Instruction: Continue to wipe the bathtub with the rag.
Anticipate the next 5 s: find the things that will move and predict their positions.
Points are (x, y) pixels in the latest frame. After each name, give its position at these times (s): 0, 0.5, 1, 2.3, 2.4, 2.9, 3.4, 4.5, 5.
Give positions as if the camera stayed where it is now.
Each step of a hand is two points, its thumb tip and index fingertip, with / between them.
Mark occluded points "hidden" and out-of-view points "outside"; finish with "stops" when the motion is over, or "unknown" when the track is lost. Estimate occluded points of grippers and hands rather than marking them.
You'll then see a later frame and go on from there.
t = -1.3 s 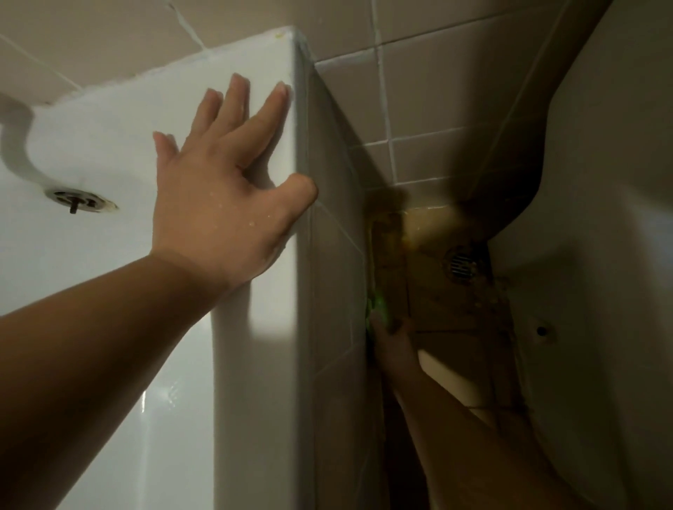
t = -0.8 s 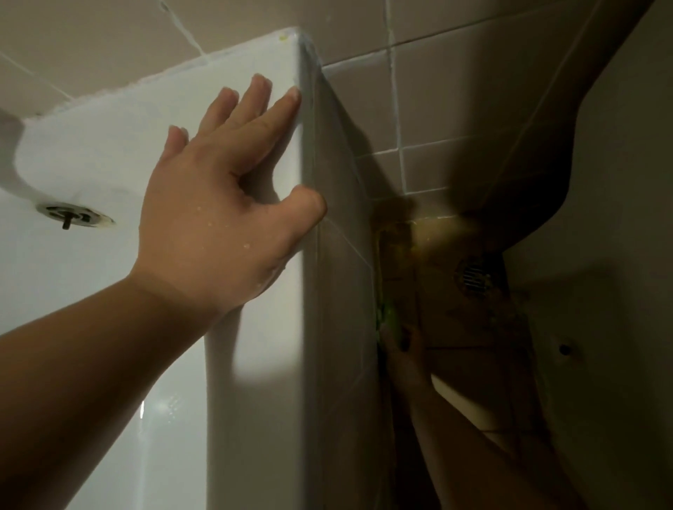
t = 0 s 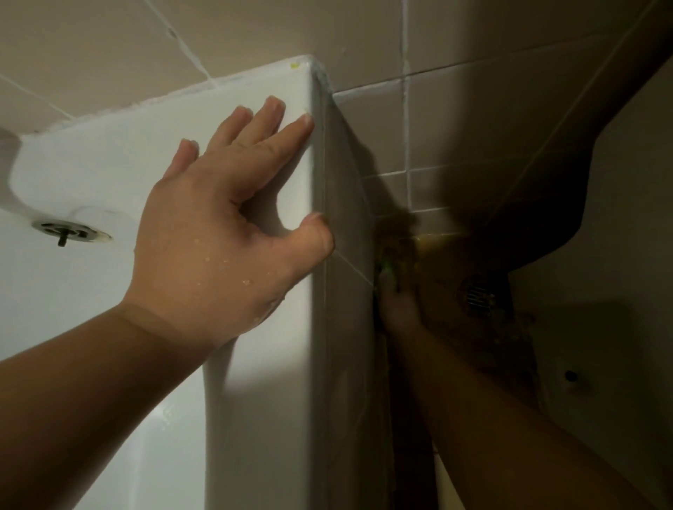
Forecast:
green rag: (386, 276) (383, 224) (369, 197) (320, 103) (316, 146) (318, 262) (327, 344) hidden hidden
left hand: (320, 216)/(308, 102) (319, 191)/(302, 92) (303, 160)/(297, 90) (232, 191)/(234, 129) (231, 217)/(227, 150) (240, 325)/(175, 253) (214, 505)/(214, 420) unknown
right hand: (385, 273)/(393, 265) (375, 220)/(376, 230) (360, 196)/(362, 188) (271, 90)/(305, 85) (272, 154)/(301, 125) (251, 310)/(305, 227) (255, 415)/(322, 321) unknown

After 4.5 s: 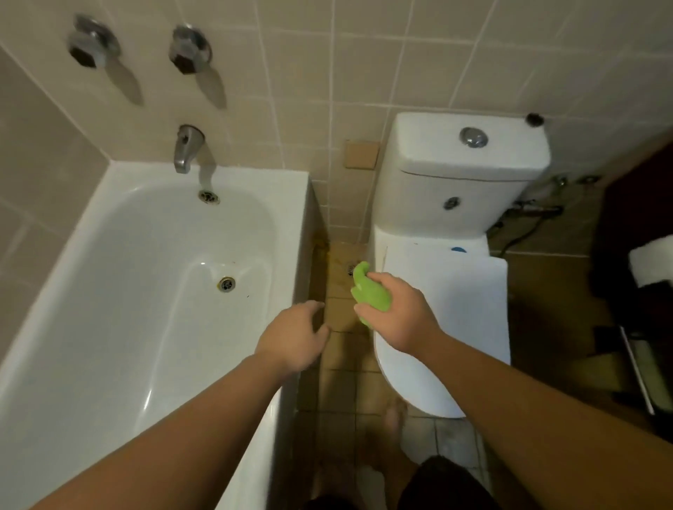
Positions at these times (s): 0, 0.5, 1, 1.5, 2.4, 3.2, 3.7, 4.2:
green rag: (369, 291) (627, 334) outside outside outside outside outside outside
left hand: (330, 322)/(321, 300) (557, 326)/(540, 287) outside outside outside outside outside outside
right hand: (358, 304)/(366, 277) (633, 356)/(640, 319) outside outside outside outside outside outside

